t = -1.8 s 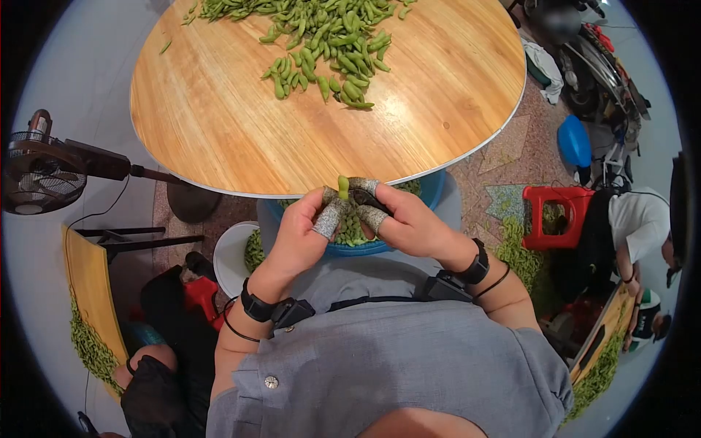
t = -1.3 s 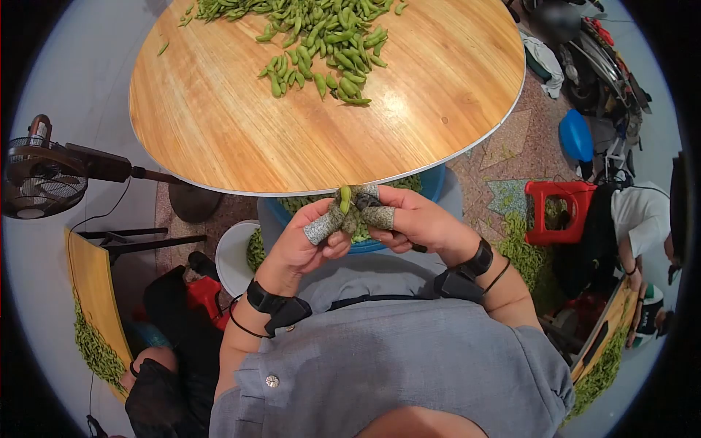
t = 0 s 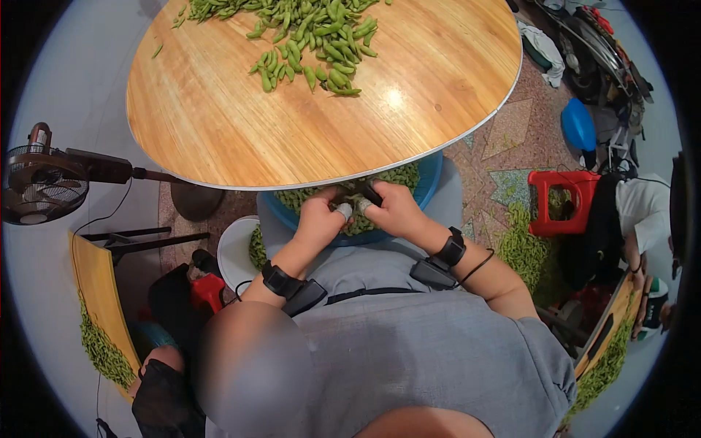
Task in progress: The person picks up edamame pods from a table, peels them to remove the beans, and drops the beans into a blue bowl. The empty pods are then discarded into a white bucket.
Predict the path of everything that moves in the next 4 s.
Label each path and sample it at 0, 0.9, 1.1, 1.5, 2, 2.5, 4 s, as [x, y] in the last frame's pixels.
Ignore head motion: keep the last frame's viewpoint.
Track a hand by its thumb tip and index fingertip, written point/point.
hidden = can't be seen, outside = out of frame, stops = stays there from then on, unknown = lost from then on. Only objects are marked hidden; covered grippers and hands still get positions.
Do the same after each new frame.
green edamame pod: [346, 201] [259, 229] hidden hidden hidden hidden hidden
green edamame pod: [345, 91] [345, 91] [342, 91] [347, 165] [341, 169] [344, 184] [355, 218]
small black cutting tool: [369, 193] [379, 189] [364, 93] [377, 139] [365, 176] [363, 185] [363, 214]
left hand: [347, 208]/[352, 197] [250, 242]/[254, 223] [241, 250]/[239, 232] [321, 172]/[324, 151] [336, 189]/[346, 190] [337, 204]/[341, 201] [346, 237]/[347, 230]
right hand: [366, 206]/[374, 201] [377, 198]/[381, 189] [362, 103]/[367, 91] [368, 161]/[370, 153] [373, 197]/[348, 174] [373, 204]/[339, 184] [365, 227]/[369, 214]

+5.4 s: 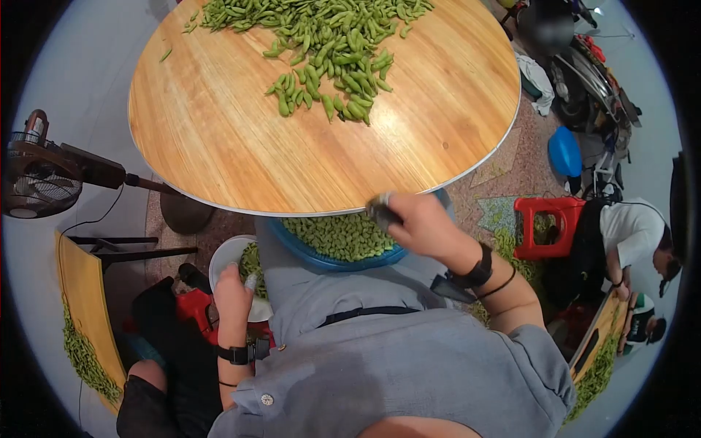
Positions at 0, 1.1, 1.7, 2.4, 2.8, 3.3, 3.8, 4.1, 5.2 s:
green edamame pod: hidden [357, 199] [358, 200] [357, 206] [366, 217] [375, 238] [370, 248] [369, 248] [365, 242]
small black cutting tool: [386, 215] [384, 191] [380, 209] [384, 214] [394, 227] [396, 229] [390, 235] [390, 230] [385, 230]
left hand: [248, 276]/[239, 276] [355, 207]/[361, 209] [356, 210]/[348, 205] [362, 217]/[357, 210] [369, 232]/[364, 224] [373, 247]/[377, 230] [367, 262]/[378, 249] [364, 252]/[369, 245] [356, 240]/[363, 239]
right hand: [384, 221]/[386, 213] [388, 208]/[375, 190] [390, 231]/[369, 203] [386, 234]/[361, 215] [395, 247]/[384, 225] [384, 240]/[379, 241] [380, 246]/[374, 247] [377, 237]/[372, 240] [373, 238]/[371, 236]

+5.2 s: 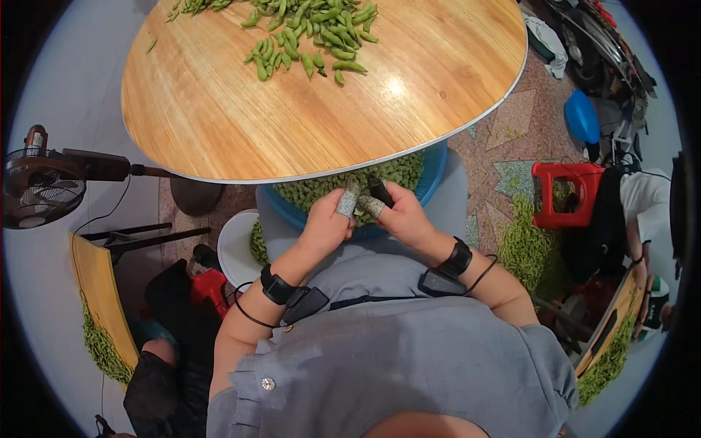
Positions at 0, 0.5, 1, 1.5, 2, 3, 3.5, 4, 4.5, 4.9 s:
small black cutting tool: [380, 192] [385, 200] [377, 209] [384, 201] [386, 201] [380, 182] [386, 194] [384, 187] stops
right hand: [366, 201]/[365, 199] [365, 210]/[364, 197] [368, 223]/[375, 210] [369, 216]/[365, 202] [370, 216]/[365, 199] [372, 194]/[367, 193] [371, 210]/[365, 194] [376, 192]/[372, 195] [374, 201]/[369, 194] [378, 192]/[369, 191]

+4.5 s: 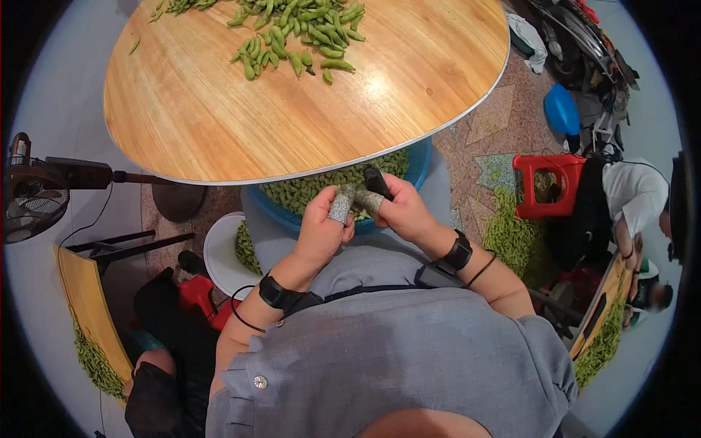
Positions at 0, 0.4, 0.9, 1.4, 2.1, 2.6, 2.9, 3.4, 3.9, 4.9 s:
green edamame pod: [355, 206] [357, 202] [317, 204] hidden hidden hidden hidden hidden hidden hidden
green edamame pod: [337, 65] [337, 65] [337, 65] [337, 65] [337, 65] [334, 62] [334, 59] [337, 109] [346, 120] [359, 148]
small black cutting tool: [377, 184] [377, 182] [392, 176] [360, 207] [358, 212] [351, 55] [366, 79] [368, 115] [383, 130] [388, 146]
left hand: [349, 206]/[354, 202] [352, 205]/[357, 200] [314, 203]/[318, 199] [235, 266]/[220, 252] [335, 218]/[348, 215] [242, 248]/[235, 232] [337, 161]/[345, 150] [345, 131]/[357, 121] [349, 153]/[359, 143] [352, 168]/[345, 154]
right hand: [365, 197]/[360, 191] [369, 188]/[360, 187] [382, 185]/[387, 183] [368, 214]/[367, 201] [358, 220]/[362, 206] [356, 67]/[366, 57] [362, 90]/[367, 77] [369, 125]/[373, 110] [393, 149]/[371, 117] [391, 162]/[363, 145]

